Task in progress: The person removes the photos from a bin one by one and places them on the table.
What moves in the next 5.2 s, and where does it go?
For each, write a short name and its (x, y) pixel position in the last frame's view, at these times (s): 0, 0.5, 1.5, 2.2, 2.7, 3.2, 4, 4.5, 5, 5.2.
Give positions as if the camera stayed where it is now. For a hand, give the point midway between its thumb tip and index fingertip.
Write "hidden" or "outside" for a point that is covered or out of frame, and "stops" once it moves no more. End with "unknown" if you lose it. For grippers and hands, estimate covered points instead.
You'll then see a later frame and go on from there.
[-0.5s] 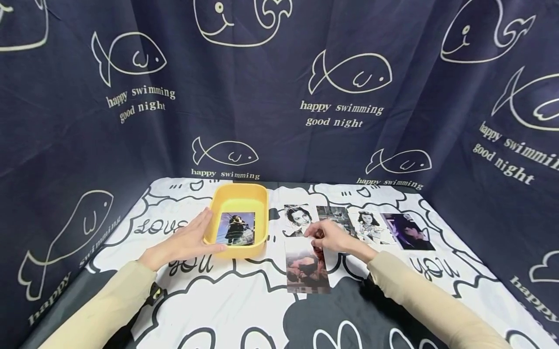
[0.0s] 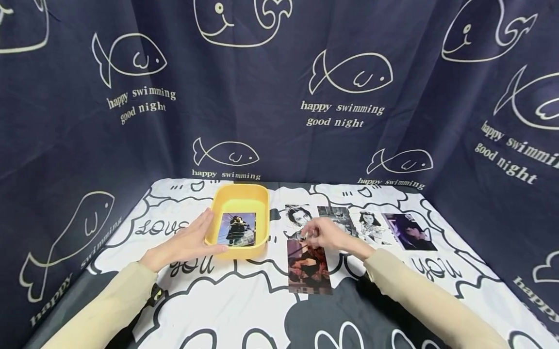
blue-purple photo of a figure in black: (237, 229) (237, 229) (237, 229) (237, 229) (236, 229) (234, 227) (235, 219) (252, 205) (303, 228) (323, 241)
right hand: (311, 239) (259, 197) (244, 213) (245, 218) (246, 220) (244, 216) (247, 199) (266, 185) (313, 204) (333, 218)

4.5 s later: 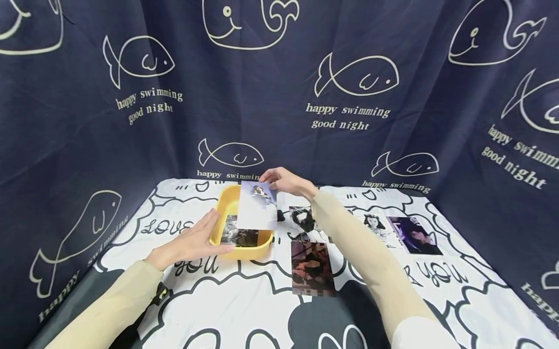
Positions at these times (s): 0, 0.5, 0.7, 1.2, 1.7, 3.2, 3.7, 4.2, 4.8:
blue-purple photo of a figure in black: (258, 206) (309, 229) (330, 242) (353, 266) (355, 267) (362, 254) stops
right hand: (271, 186) (318, 206) (337, 220) (360, 243) (357, 248) (256, 196) (248, 211) (249, 215) (252, 219)

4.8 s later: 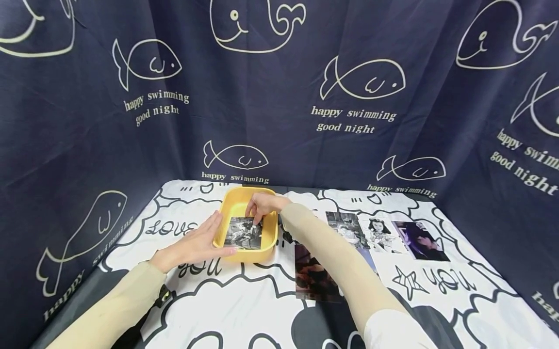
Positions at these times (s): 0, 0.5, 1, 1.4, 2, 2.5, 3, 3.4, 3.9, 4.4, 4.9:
black-and-white group scene photo: (244, 233) (243, 233) (242, 230) (242, 229) (244, 224) (269, 207) (335, 229) (384, 257) (405, 278) stops
right hand: (255, 222) (255, 223) (254, 221) (252, 215) (254, 205) (281, 188) (341, 207) (386, 232) (407, 255) stops

